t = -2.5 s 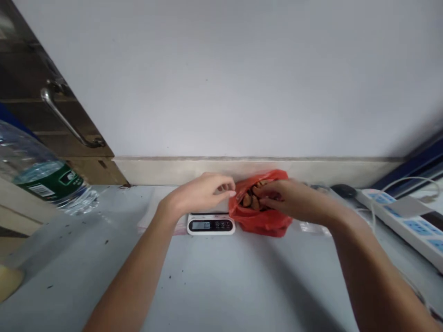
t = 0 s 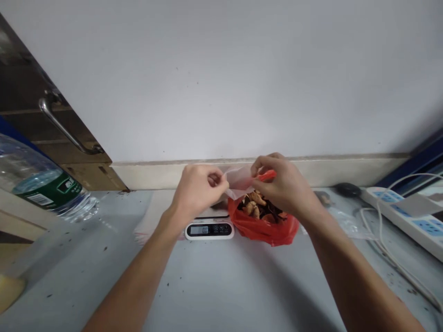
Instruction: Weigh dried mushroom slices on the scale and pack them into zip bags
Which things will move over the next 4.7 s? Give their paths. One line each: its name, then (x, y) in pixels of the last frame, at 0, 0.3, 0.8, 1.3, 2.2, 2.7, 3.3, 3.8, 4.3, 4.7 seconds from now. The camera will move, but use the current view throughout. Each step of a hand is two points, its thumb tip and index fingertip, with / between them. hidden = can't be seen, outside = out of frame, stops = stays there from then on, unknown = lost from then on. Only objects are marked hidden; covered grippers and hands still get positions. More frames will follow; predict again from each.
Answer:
clear zip bag: (232, 184) (238, 179) (249, 169) (268, 176) (213, 171) (161, 214) (166, 221) (155, 211) stops
clear zip bag: (338, 218) (338, 218) (338, 218) (338, 218) (338, 218) (338, 218) (338, 218) (338, 218) (321, 187) (275, 192)
left hand: (224, 179)/(226, 189) (227, 166)/(231, 164) (238, 164)/(226, 153) (256, 163)/(256, 157) (169, 172)/(166, 174) (156, 200)/(149, 204) (180, 216)/(185, 194) (239, 188)/(240, 189) (247, 192)/(246, 176) (250, 171)/(247, 168)
right hand: (248, 184)/(257, 186) (244, 198)/(238, 172) (296, 207)/(301, 221) (277, 189)/(276, 186) (225, 163)/(227, 162) (155, 236)/(155, 238) (171, 256)/(162, 248) (304, 192)/(311, 191) (320, 179)/(326, 181) (274, 185)/(263, 174)

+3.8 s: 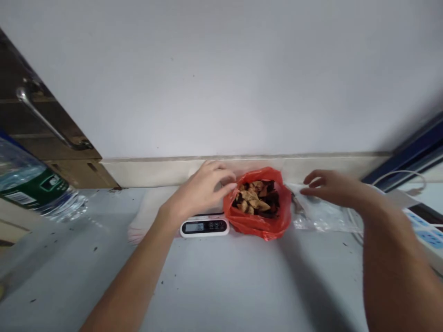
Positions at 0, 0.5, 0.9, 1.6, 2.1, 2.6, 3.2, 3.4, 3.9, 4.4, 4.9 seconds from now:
clear zip bag: (324, 212) (311, 183) (269, 188) (216, 199) (216, 194) (216, 192) (216, 193) (218, 195) (216, 194) (222, 188) (236, 164)
left hand: (234, 184)/(235, 186) (241, 188)/(240, 173) (244, 167)/(241, 164) (215, 179)/(212, 177) (229, 200)/(230, 207) (229, 199)/(228, 207) (223, 203)/(220, 211) (218, 203)/(210, 208) (219, 201)/(214, 207) (215, 185)/(214, 192) (209, 156)/(207, 146)
right hand: (295, 188)/(302, 187) (310, 176)/(316, 177) (268, 180)/(258, 170) (227, 198)/(243, 204) (219, 194)/(235, 200) (226, 197)/(231, 198) (230, 199)/(235, 203) (233, 199)/(242, 204) (227, 199)/(233, 203) (237, 182)/(236, 185) (242, 187)/(237, 156)

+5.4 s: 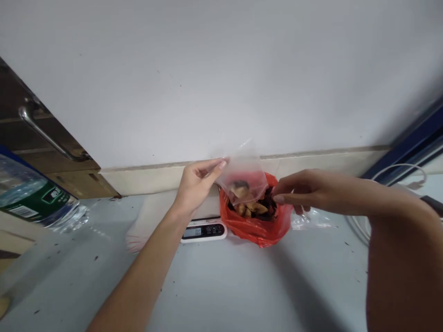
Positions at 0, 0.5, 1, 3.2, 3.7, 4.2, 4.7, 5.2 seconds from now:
clear zip bag: (242, 172) (236, 150) (153, 176) (161, 229) stops
clear zip bag: (311, 219) (311, 219) (311, 219) (297, 163) (229, 196) (209, 185) (206, 193) (205, 190)
left hand: (233, 161)/(229, 159) (209, 142)/(212, 140) (143, 179)/(140, 182) (238, 180)/(243, 178) (225, 175)/(221, 166) (191, 171)/(186, 154) (213, 203)/(216, 208) (198, 189)/(197, 195)
right hand: (267, 203)/(281, 213) (253, 184)/(261, 176) (178, 178)/(179, 175) (309, 160)/(303, 162) (232, 181)/(234, 170) (223, 198)/(236, 202) (206, 203)/(219, 205) (230, 186)/(232, 185)

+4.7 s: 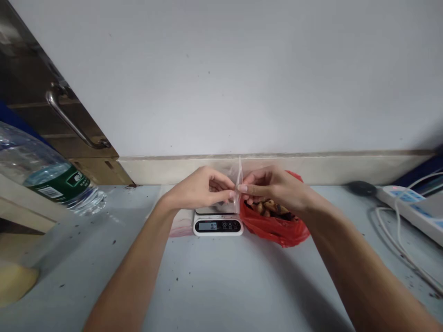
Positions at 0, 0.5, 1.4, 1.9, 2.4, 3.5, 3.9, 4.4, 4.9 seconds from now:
clear zip bag: (230, 186) (231, 182) (246, 182) (252, 171) (275, 180) (272, 167) (237, 163) (209, 164) (159, 208)
left hand: (236, 197)/(239, 203) (221, 182)/(220, 188) (234, 165)/(237, 169) (228, 163)/(212, 144) (262, 166)/(261, 158) (246, 158)/(232, 156) (216, 148)/(212, 153) (186, 149)/(185, 157) (157, 190)/(143, 197)
right hand: (232, 196)/(243, 200) (253, 181)/(257, 180) (256, 198)/(241, 183) (272, 191)/(262, 186) (291, 177)/(284, 173) (279, 180)/(282, 179) (252, 182)/(255, 180) (230, 163)/(228, 162) (171, 227)/(169, 229)

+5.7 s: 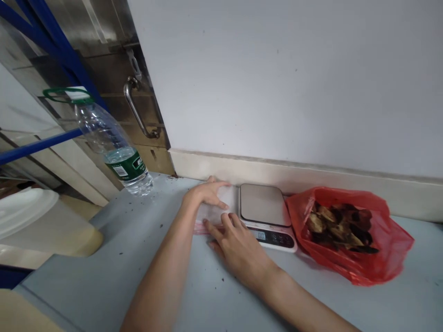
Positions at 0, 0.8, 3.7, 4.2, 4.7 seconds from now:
clear zip bag: (215, 208) (228, 219) stops
left hand: (226, 211)/(229, 186) (278, 190)/(269, 198) (261, 213)/(252, 206) (264, 213)/(258, 208) (268, 216)/(260, 207)
right hand: (211, 240)/(203, 221) (335, 226)/(339, 242) (342, 213)/(337, 212) (329, 220)/(330, 224) (332, 222)/(320, 226)

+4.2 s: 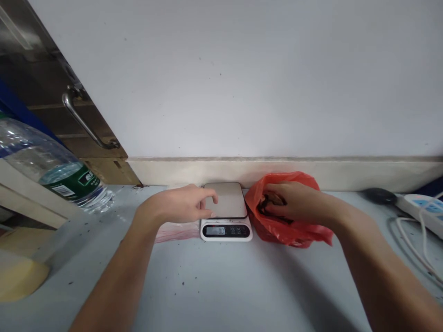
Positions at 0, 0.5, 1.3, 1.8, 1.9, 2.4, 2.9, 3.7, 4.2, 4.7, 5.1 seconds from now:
handful of dried mushroom slices: hidden hidden (285, 195) (295, 182) (292, 178) (227, 199) stops
left hand: (214, 213)/(214, 208) (217, 214)/(217, 206) (214, 213)/(217, 202) (213, 212)/(216, 200) (214, 212)/(216, 200) (199, 203)/(198, 199) (201, 205)/(201, 200) (173, 217)/(189, 212) (173, 210)/(186, 206) stops
right hand: (272, 208)/(273, 211) (274, 209)/(266, 215) (284, 206)/(291, 205) (296, 190)/(282, 180) (293, 185)/(281, 173) (227, 201)/(218, 189) (230, 197)/(226, 189) (276, 204)/(282, 213) (277, 205)/(280, 209) (286, 206)/(282, 209) (273, 202)/(271, 202)

